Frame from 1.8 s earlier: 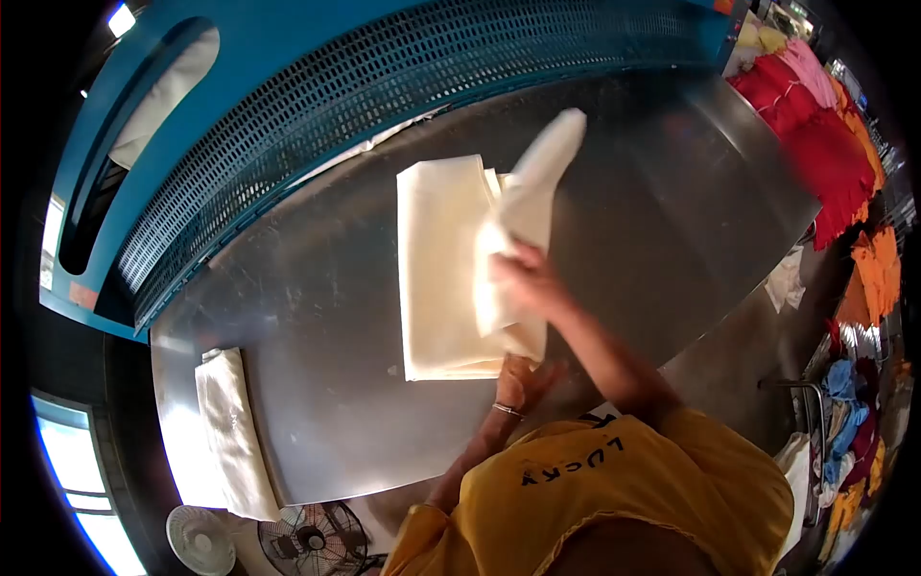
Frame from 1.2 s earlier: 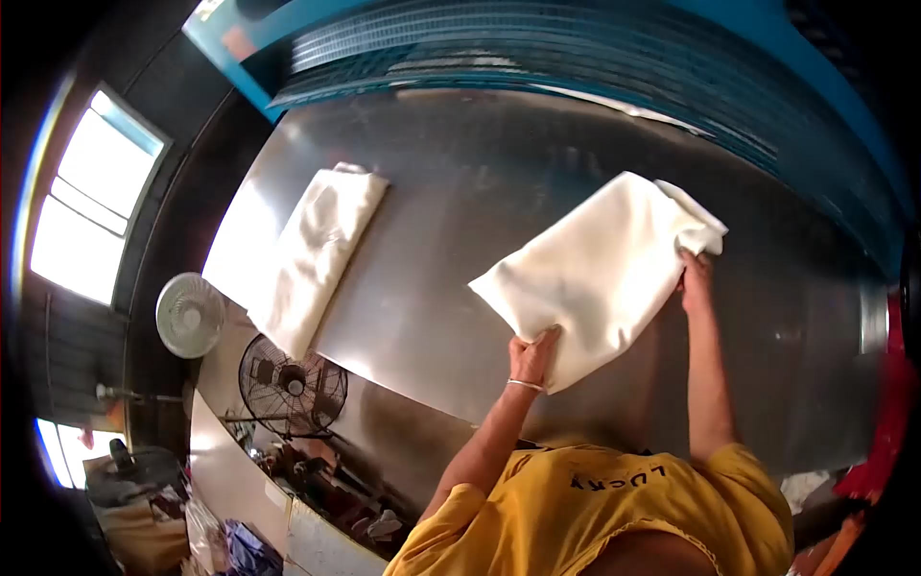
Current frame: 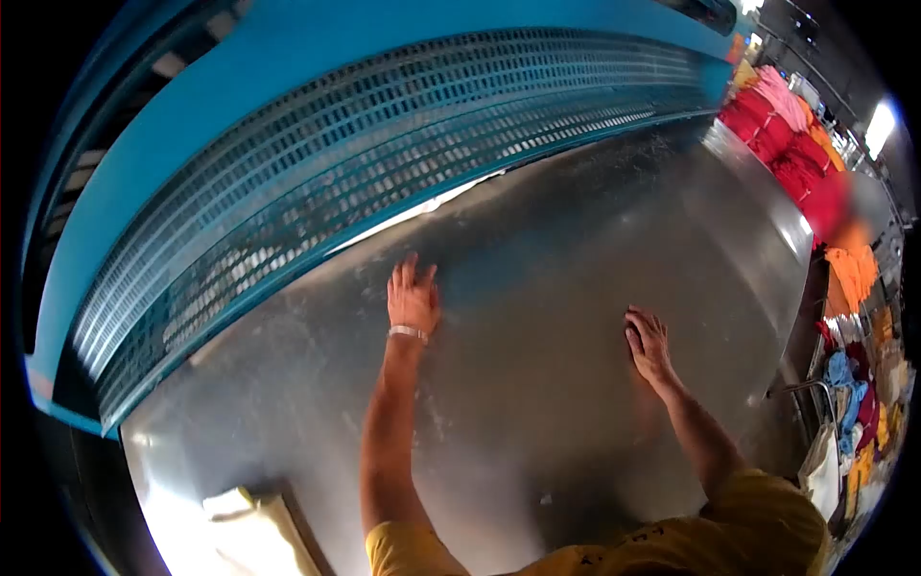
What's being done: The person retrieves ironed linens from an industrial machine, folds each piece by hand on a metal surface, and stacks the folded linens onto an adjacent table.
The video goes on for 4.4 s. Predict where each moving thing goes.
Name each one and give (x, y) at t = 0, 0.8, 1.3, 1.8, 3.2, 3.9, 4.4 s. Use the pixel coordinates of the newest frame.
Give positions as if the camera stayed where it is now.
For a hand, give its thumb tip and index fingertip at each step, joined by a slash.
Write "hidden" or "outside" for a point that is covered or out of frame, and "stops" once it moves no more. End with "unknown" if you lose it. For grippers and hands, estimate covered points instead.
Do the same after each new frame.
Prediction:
cream linen cloth: (420, 210) (471, 329) (568, 381) (546, 372) (520, 403) (293, 559) (255, 558)
left hand: (426, 293)/(429, 269) (423, 542)/(423, 536) (550, 536)/(548, 530) (493, 432)/(475, 420) (555, 536)/(551, 530) outside (379, 321)/(376, 295)
right hand: (631, 332)/(631, 318) (668, 301)/(657, 301) (756, 292)/(753, 284) (663, 431)/(663, 416) (601, 371)/(589, 363) (320, 544)/(318, 538) (639, 338)/(640, 323)

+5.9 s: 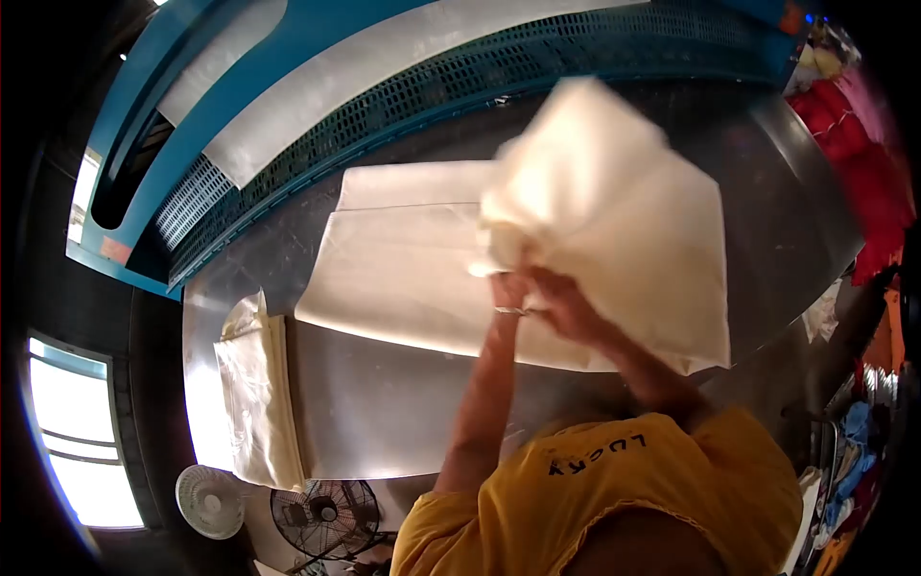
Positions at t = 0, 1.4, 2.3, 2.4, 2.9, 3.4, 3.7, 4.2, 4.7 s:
cream linen cloth: (532, 245) (466, 275) (254, 403) stops
cream linen cloth: hidden (422, 142) (422, 142) (422, 142) (434, 157) (439, 207) (458, 250) (525, 254) (532, 257)
left hand: (516, 258)/(501, 245) (432, 420)/(436, 407) (266, 473)/(260, 479) (256, 472)/(245, 482) (384, 178)/(382, 163) (372, 320)/(375, 308) (395, 370)/(395, 359) (485, 270)/(485, 266) (400, 287)/(392, 283)
right hand: (550, 300)/(539, 272) (451, 365)/(435, 357) (280, 329)/(284, 329) (317, 302)/(319, 297) (520, 238)/(520, 230) (574, 230)/(572, 228) (689, 257)/(685, 252) (523, 309)/(520, 289) (682, 319)/(686, 324)

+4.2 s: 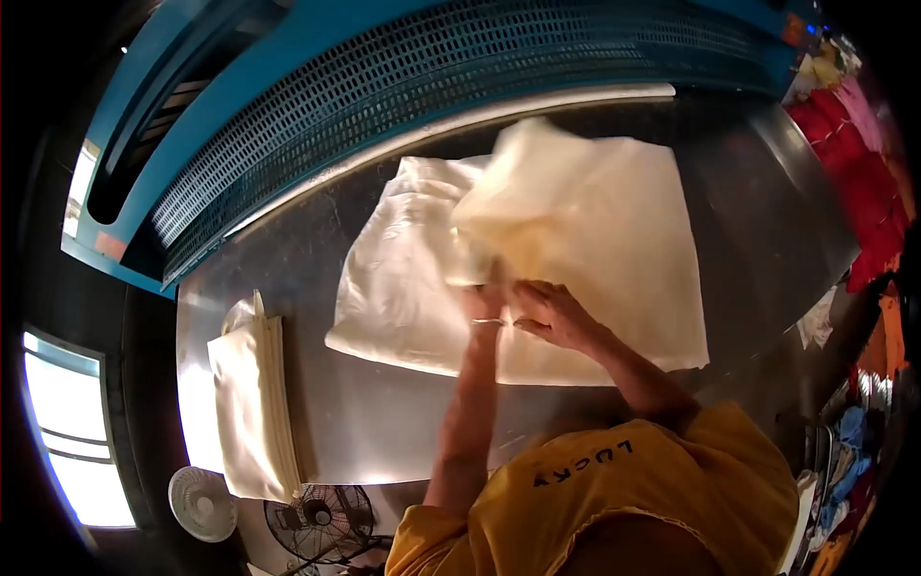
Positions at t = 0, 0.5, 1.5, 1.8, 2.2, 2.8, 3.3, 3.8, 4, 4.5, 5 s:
cream linen cloth: (525, 259) (532, 263) (466, 308) (259, 379) (246, 404) stops
patterned cream satin linen: (446, 130) (446, 130) (446, 130) (446, 130) (446, 130) (446, 130) (446, 130) (423, 165) (465, 198) (533, 265) (551, 240)
left hand: (490, 275)/(489, 271) (403, 291)/(395, 287) (422, 398)/(419, 393) (257, 459)/(255, 456) (252, 476)/(226, 490) (388, 166)/(388, 157) (452, 236)/(457, 230) (465, 211)/(468, 209) (453, 314)/(458, 305) (434, 393)/(440, 378) (486, 244)/(475, 247)
right hand: (529, 315)/(526, 295) (683, 326)/(687, 330) (497, 237)/(494, 227) (253, 290)/(253, 281) (292, 325)/(292, 316) (554, 236)/(556, 226) (555, 239)/(560, 230) (557, 237)/(562, 229) (574, 236)/(582, 231) (761, 283)/(756, 276) (538, 319)/(542, 286)

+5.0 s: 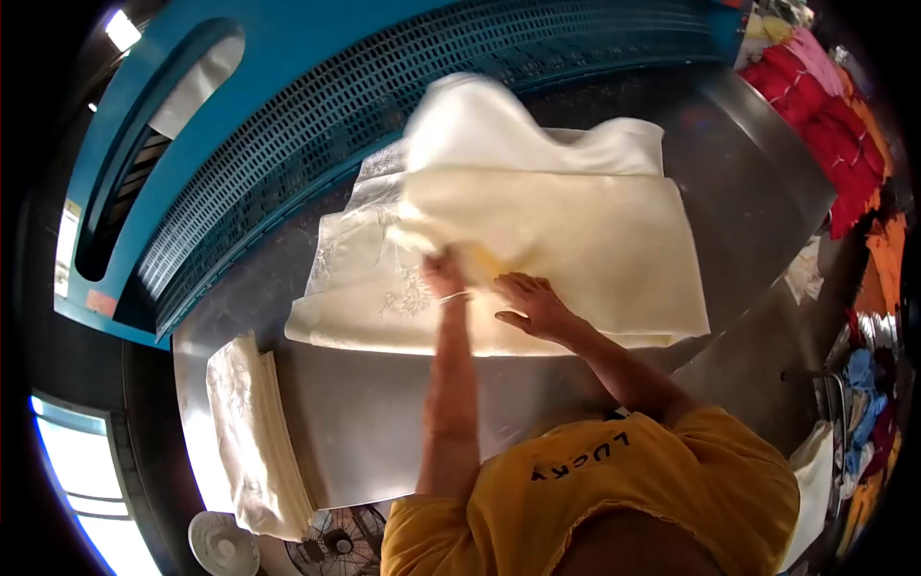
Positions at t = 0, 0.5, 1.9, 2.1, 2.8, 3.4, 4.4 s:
patterned cream satin linen: (511, 238) (491, 251) (247, 418) (247, 447) (239, 420) stops
patterned cream satin linen: hidden hidden hidden hidden hidden (463, 132) (499, 263)
left hand: (449, 252)/(440, 255) (365, 286)/(364, 282) (233, 501)/(229, 496) (258, 518)/(250, 519) (433, 347)/(425, 329) (429, 164)/(425, 163) (550, 317)/(545, 302)
right hand: (508, 315)/(507, 282) (662, 291)/(661, 291) (212, 328)/(216, 329) (213, 379)/(215, 377) (560, 245)/(559, 239) (607, 235)/(605, 227) (607, 261)/(611, 243)

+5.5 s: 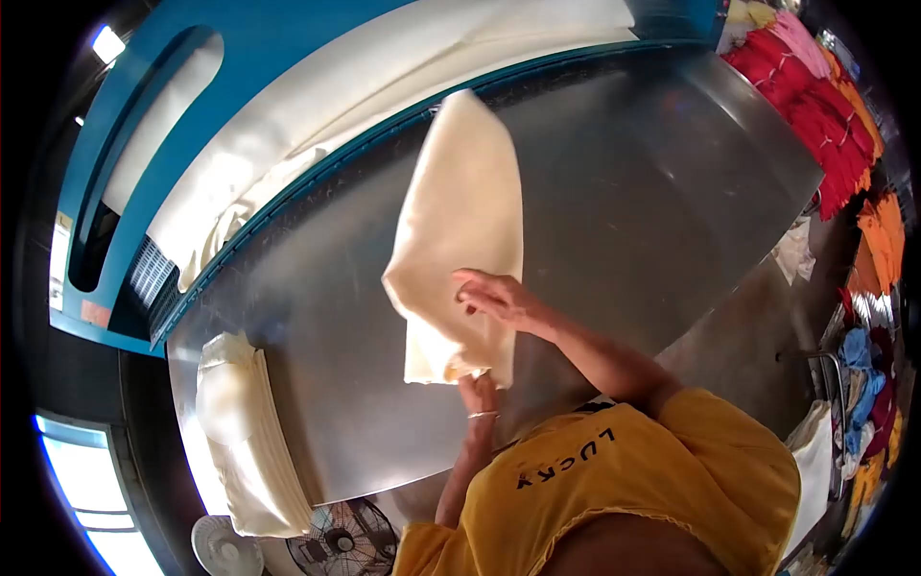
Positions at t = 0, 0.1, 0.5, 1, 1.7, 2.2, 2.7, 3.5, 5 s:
stack of folded cream linens: (273, 439) (273, 439) (273, 439) (263, 438) (251, 436) (296, 411) (560, 441) outside outside
patterned cream satin linen: (458, 252) (446, 273) (416, 318) (206, 452) hidden hidden hidden hidden hidden
left hand: (488, 366)/(480, 360) (450, 389)/(439, 382) (392, 406)/(393, 401) (240, 525)/(235, 522) (278, 512)/(285, 508) (276, 438)/(276, 419) (560, 491)/(567, 450) outside (670, 511)/(692, 480)
right hand: (473, 295)/(462, 280) (508, 277)/(502, 266) (486, 241)/(482, 242) (203, 355)/(205, 351) (231, 359)/(244, 351) (331, 369)/(346, 373) (657, 456)/(651, 440) unknown

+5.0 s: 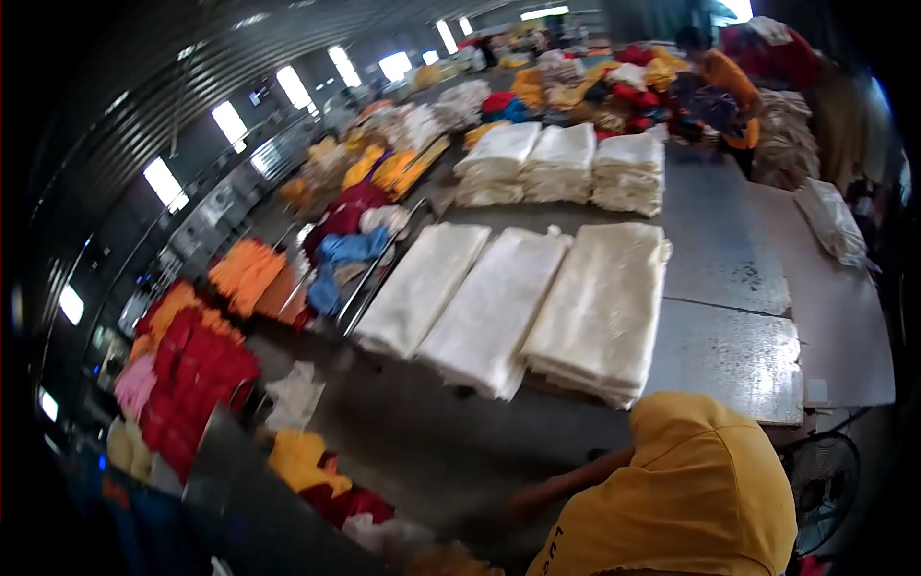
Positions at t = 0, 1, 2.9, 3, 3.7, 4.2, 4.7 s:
left hand: (483, 515)/(449, 517) outside outside outside unknown
right hand: (509, 519)/(505, 515) outside outside outside (331, 549)/(327, 542) outside outside

